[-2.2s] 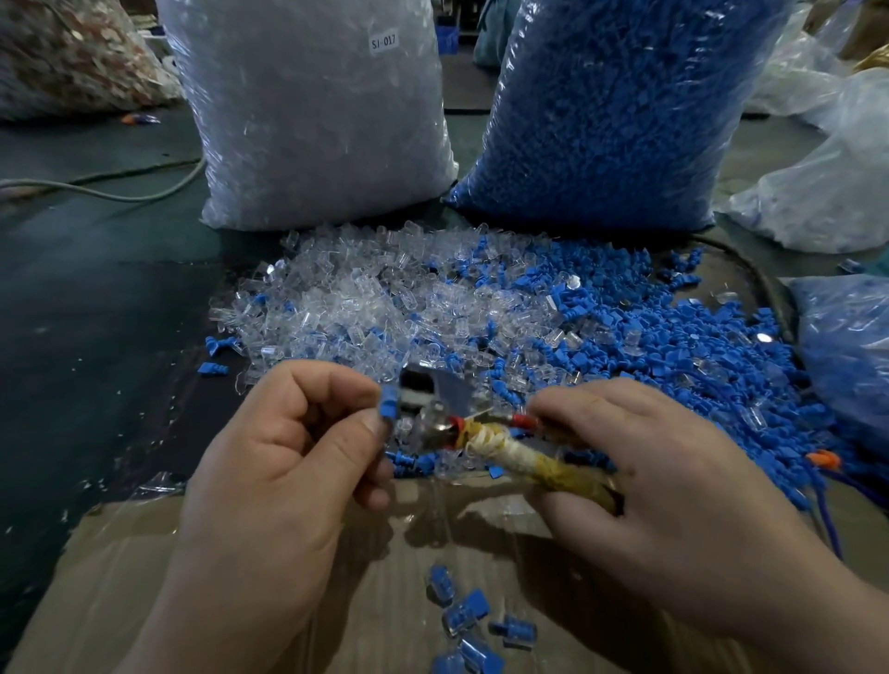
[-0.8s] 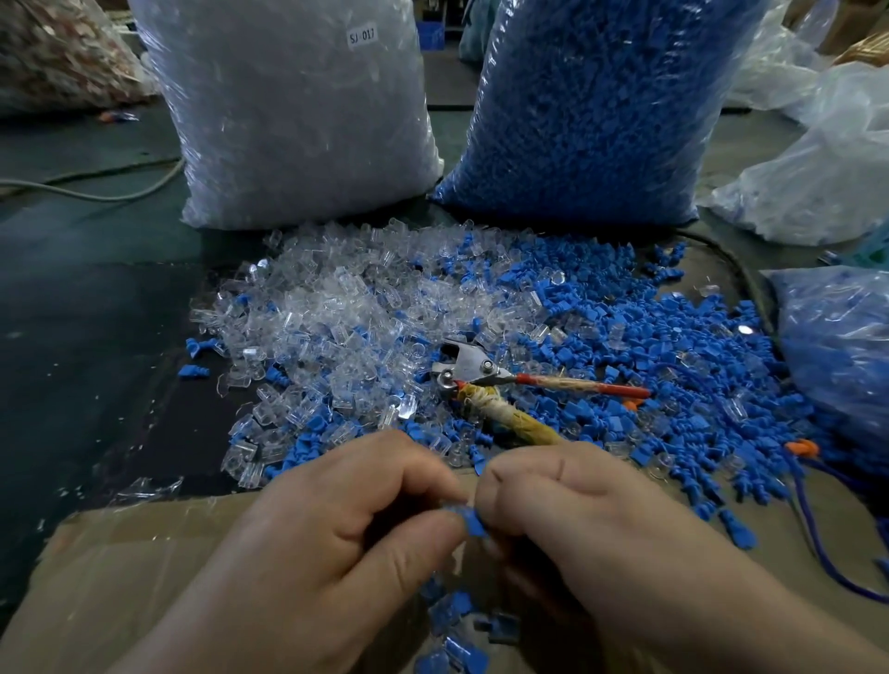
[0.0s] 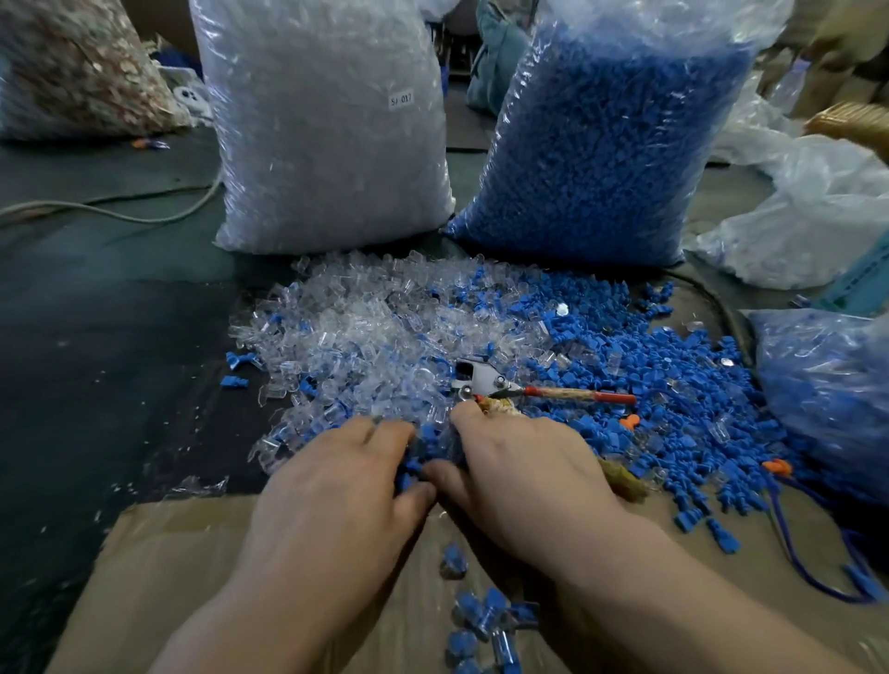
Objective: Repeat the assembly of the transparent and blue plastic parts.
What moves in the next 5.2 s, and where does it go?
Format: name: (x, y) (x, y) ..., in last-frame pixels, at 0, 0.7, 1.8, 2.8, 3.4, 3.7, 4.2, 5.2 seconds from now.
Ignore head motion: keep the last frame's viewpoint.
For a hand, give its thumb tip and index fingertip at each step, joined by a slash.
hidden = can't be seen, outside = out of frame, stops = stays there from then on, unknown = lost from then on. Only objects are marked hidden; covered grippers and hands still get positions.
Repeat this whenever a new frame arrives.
left hand: (448, 465)/(423, 402) (442, 437)/(453, 396) (444, 459)/(450, 411) (423, 454)/(422, 444) (418, 459)/(411, 440) (451, 477)/(447, 450) (448, 452)/(449, 443) (442, 460)/(456, 445)
right hand: (409, 457)/(458, 434) (449, 441)/(448, 432) (459, 405)/(457, 397) (471, 460)/(478, 409) (416, 486)/(437, 463) (426, 469)/(442, 454) (456, 437)/(462, 434) (453, 461)/(433, 452)

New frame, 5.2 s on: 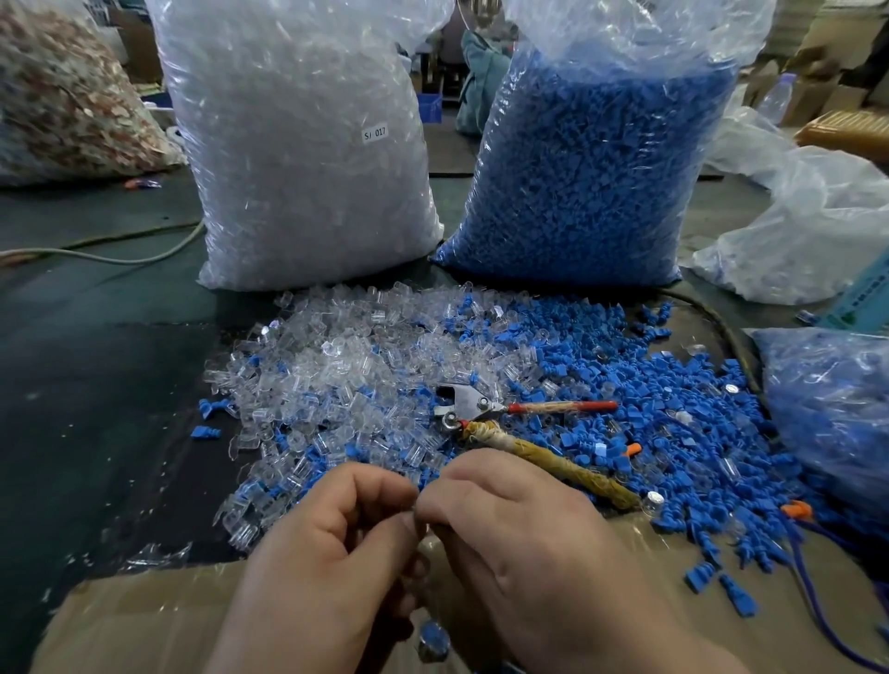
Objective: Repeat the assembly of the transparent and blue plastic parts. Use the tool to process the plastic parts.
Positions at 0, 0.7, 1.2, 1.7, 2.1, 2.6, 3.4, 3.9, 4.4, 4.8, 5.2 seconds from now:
pliers with red and yellow taped handles: (501, 424) (501, 424) (494, 436) (468, 489) (487, 515) (497, 502) (514, 448) stops
small blue and clear plastic part: (420, 518) (419, 514) (402, 491) (384, 476) (399, 496) (387, 486) (448, 521) (466, 572) (451, 645) (457, 649) (457, 649)
left hand: (419, 521)/(430, 508) (416, 533)/(422, 505) (391, 509)/(390, 501) (373, 491)/(374, 479) (402, 509)/(388, 484) (380, 501)/(376, 485) (442, 529)/(450, 501) (471, 575)/(467, 539) outside/(473, 630) (432, 550)/(427, 479) (434, 540)/(438, 493)
right hand: (424, 531)/(405, 517) (448, 527)/(405, 470) (505, 466)/(519, 388) (498, 545)/(481, 476) (508, 571)/(479, 464) (506, 545)/(504, 480) (459, 552)/(459, 541) (472, 552)/(501, 605) (425, 546)/(462, 486) (422, 542)/(445, 518) (426, 534)/(430, 509)

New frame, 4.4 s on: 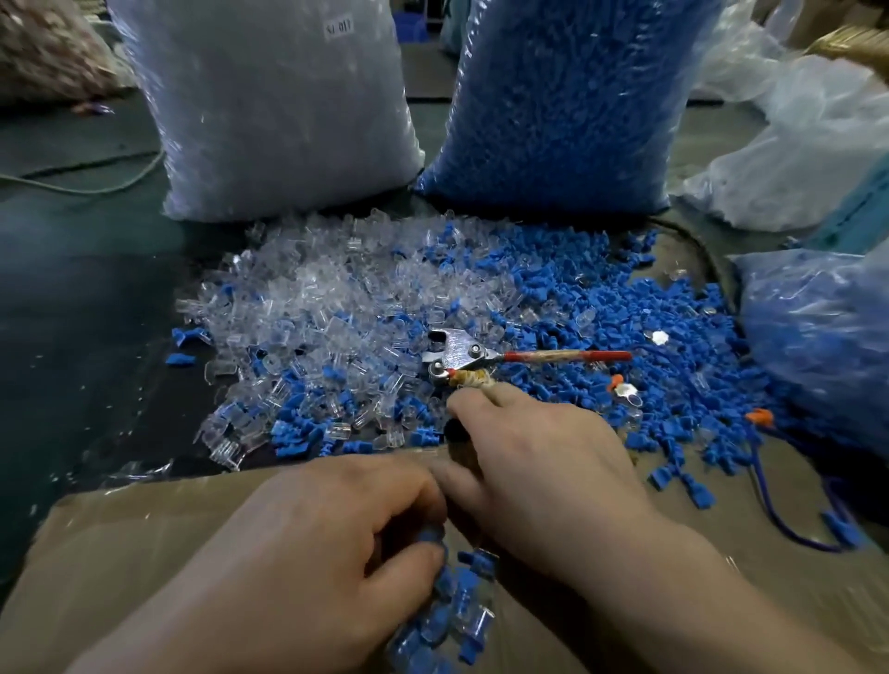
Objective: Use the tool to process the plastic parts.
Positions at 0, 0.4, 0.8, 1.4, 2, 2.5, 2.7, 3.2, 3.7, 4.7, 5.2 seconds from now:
pliers with red and yellow taped handles: (490, 367) (490, 367) (490, 367) (490, 367) (490, 367) (490, 367) (490, 367) (490, 367) (490, 367) (500, 334) (468, 416)
small blue and clear plastic part: hidden hidden hidden (408, 427) (427, 425) (429, 424) (423, 419) (416, 407) (425, 429) (371, 397) (374, 399)
left hand: (449, 556)/(451, 522) (413, 459)/(408, 397) (415, 450)/(420, 410) (412, 444)/(409, 405) (425, 444)/(414, 413) (416, 418)/(418, 402) (420, 432)/(426, 411) (421, 437)/(412, 388) (429, 443)/(421, 417) (362, 422)/(364, 400) (382, 407)/(361, 381)
right hand: (406, 454)/(442, 403) (403, 450)/(427, 433) (407, 444)/(411, 425) (436, 416)/(421, 401) (441, 430)/(425, 409) (455, 424)/(428, 417) (441, 434)/(417, 429) (429, 452)/(417, 389) (424, 442)/(403, 393) (503, 377)/(507, 320) (477, 469)/(467, 387)

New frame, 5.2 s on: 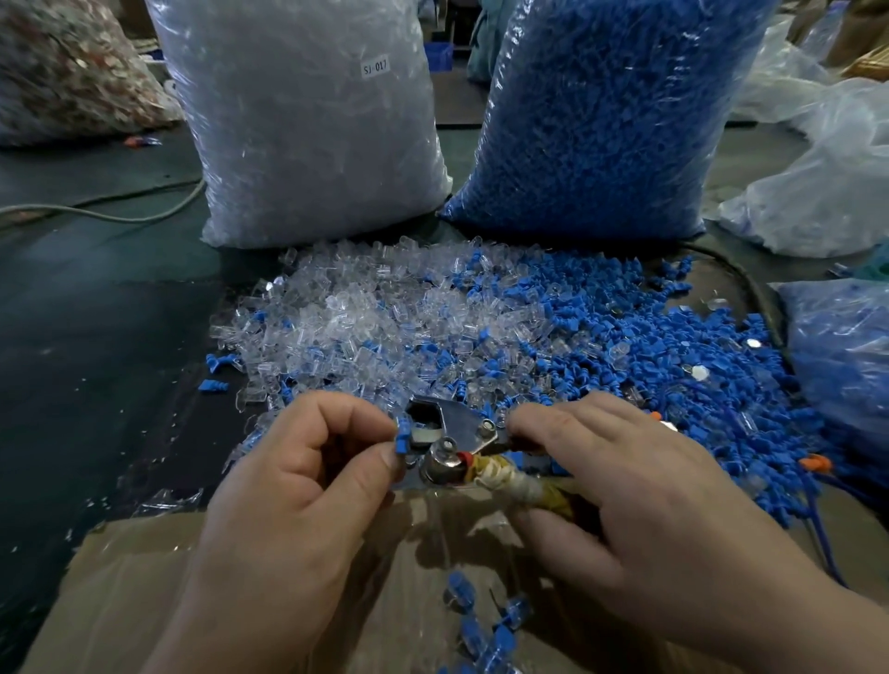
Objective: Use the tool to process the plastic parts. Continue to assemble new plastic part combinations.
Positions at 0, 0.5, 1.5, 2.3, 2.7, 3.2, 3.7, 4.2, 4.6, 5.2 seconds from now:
pliers with red and yellow taped handles: (503, 464) (506, 476) (542, 409) (542, 409) (542, 409) (542, 409) (542, 409) (542, 409) (542, 409) (528, 412)
small blue and clear plastic part: (403, 438) (414, 455) (456, 479) (450, 574) (447, 625) stops
small blue and clear plastic part: hidden hidden hidden hidden hidden (406, 456) (443, 447) (439, 460) (441, 462) (414, 446)
left hand: (412, 449)/(390, 419) (418, 481)/(406, 436) (450, 443)/(448, 453) (486, 610)/(462, 568) (424, 507)/(426, 446) (426, 465)/(410, 454) (445, 480)/(426, 437) (447, 490)/(437, 444) (485, 505)/(459, 445) (411, 469)/(406, 443)
right hand: (511, 518)/(499, 427) (506, 526)/(492, 460) (473, 485)/(482, 499) (449, 500)/(464, 450) (455, 470)/(447, 455) (460, 457)/(476, 462) (451, 449)/(447, 432) (447, 457)/(432, 440) (448, 470)/(428, 463) (532, 448)/(553, 376)

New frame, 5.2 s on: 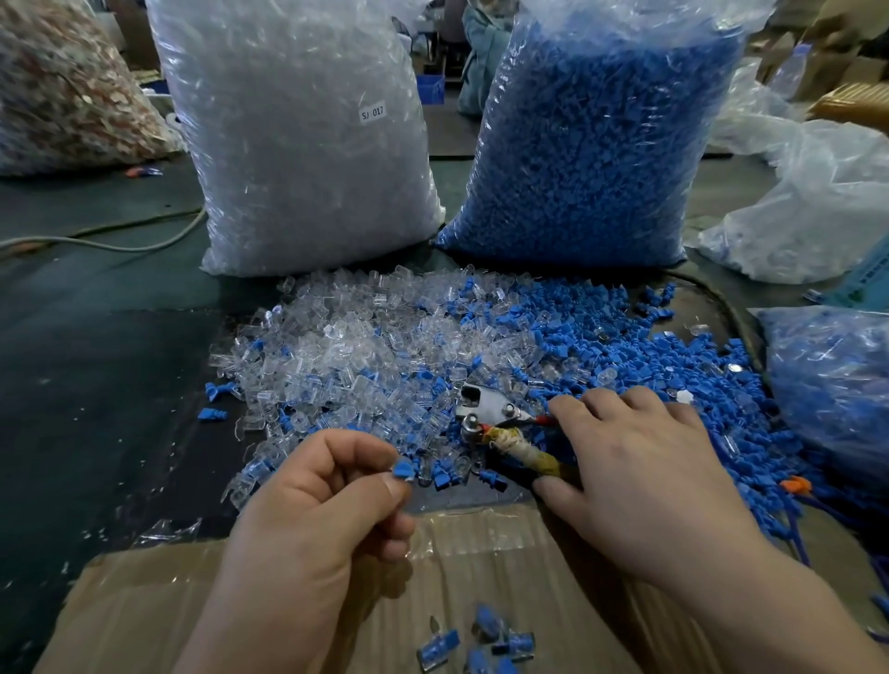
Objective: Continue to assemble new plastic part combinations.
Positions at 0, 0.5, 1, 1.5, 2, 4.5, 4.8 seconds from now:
pliers with red and yellow taped handles: (514, 435) (534, 392) (544, 400) (460, 448) (451, 464) (487, 410) (487, 410)
small blue and clear plastic part: (404, 470) (399, 461) (396, 461) (363, 439) (368, 433) (446, 618) (447, 626)
left hand: (401, 493)/(396, 468) (396, 488)/(396, 462) (388, 489)/(391, 463) (374, 457)/(357, 431) (356, 469)/(362, 444) (499, 631)/(492, 565) (391, 512)/(364, 495)
right hand: (520, 470)/(539, 399) (501, 465)/(548, 376) (558, 432)/(575, 368) (496, 505)/(465, 420) (477, 521)/(452, 412) (466, 491)/(482, 452) (463, 486)/(491, 483)

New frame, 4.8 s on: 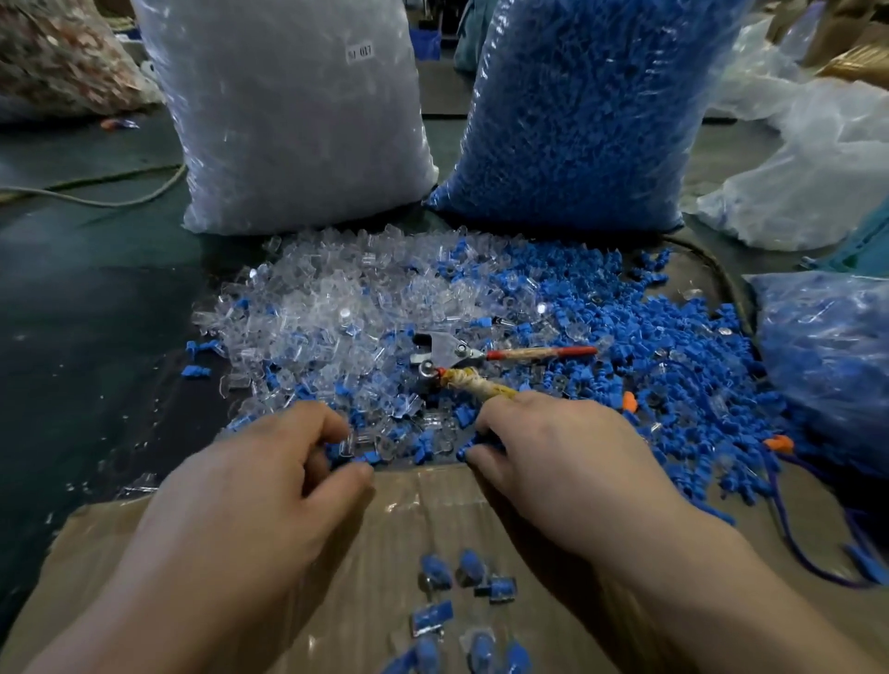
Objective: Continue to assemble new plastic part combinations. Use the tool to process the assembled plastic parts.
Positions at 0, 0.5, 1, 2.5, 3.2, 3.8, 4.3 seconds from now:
pliers with red and yellow taped handles: (478, 371) (478, 371) (478, 371) (478, 371) (478, 371) (473, 376) (451, 405)
small blue and clear plastic part: hidden hidden hidden (412, 439) (407, 447) (395, 426) (350, 390)
left hand: (381, 464)/(354, 448) (416, 454)/(408, 404) (432, 467)/(434, 430) (421, 469)/(420, 434) (421, 449)/(397, 424) (389, 456)/(387, 428) (341, 414)/(346, 395)
right hand: (453, 441)/(481, 439) (455, 427)/(460, 424) (440, 431)/(423, 422) (436, 439)/(414, 433) (428, 453)/(393, 403) (489, 415)/(501, 332) (491, 449)/(463, 363)

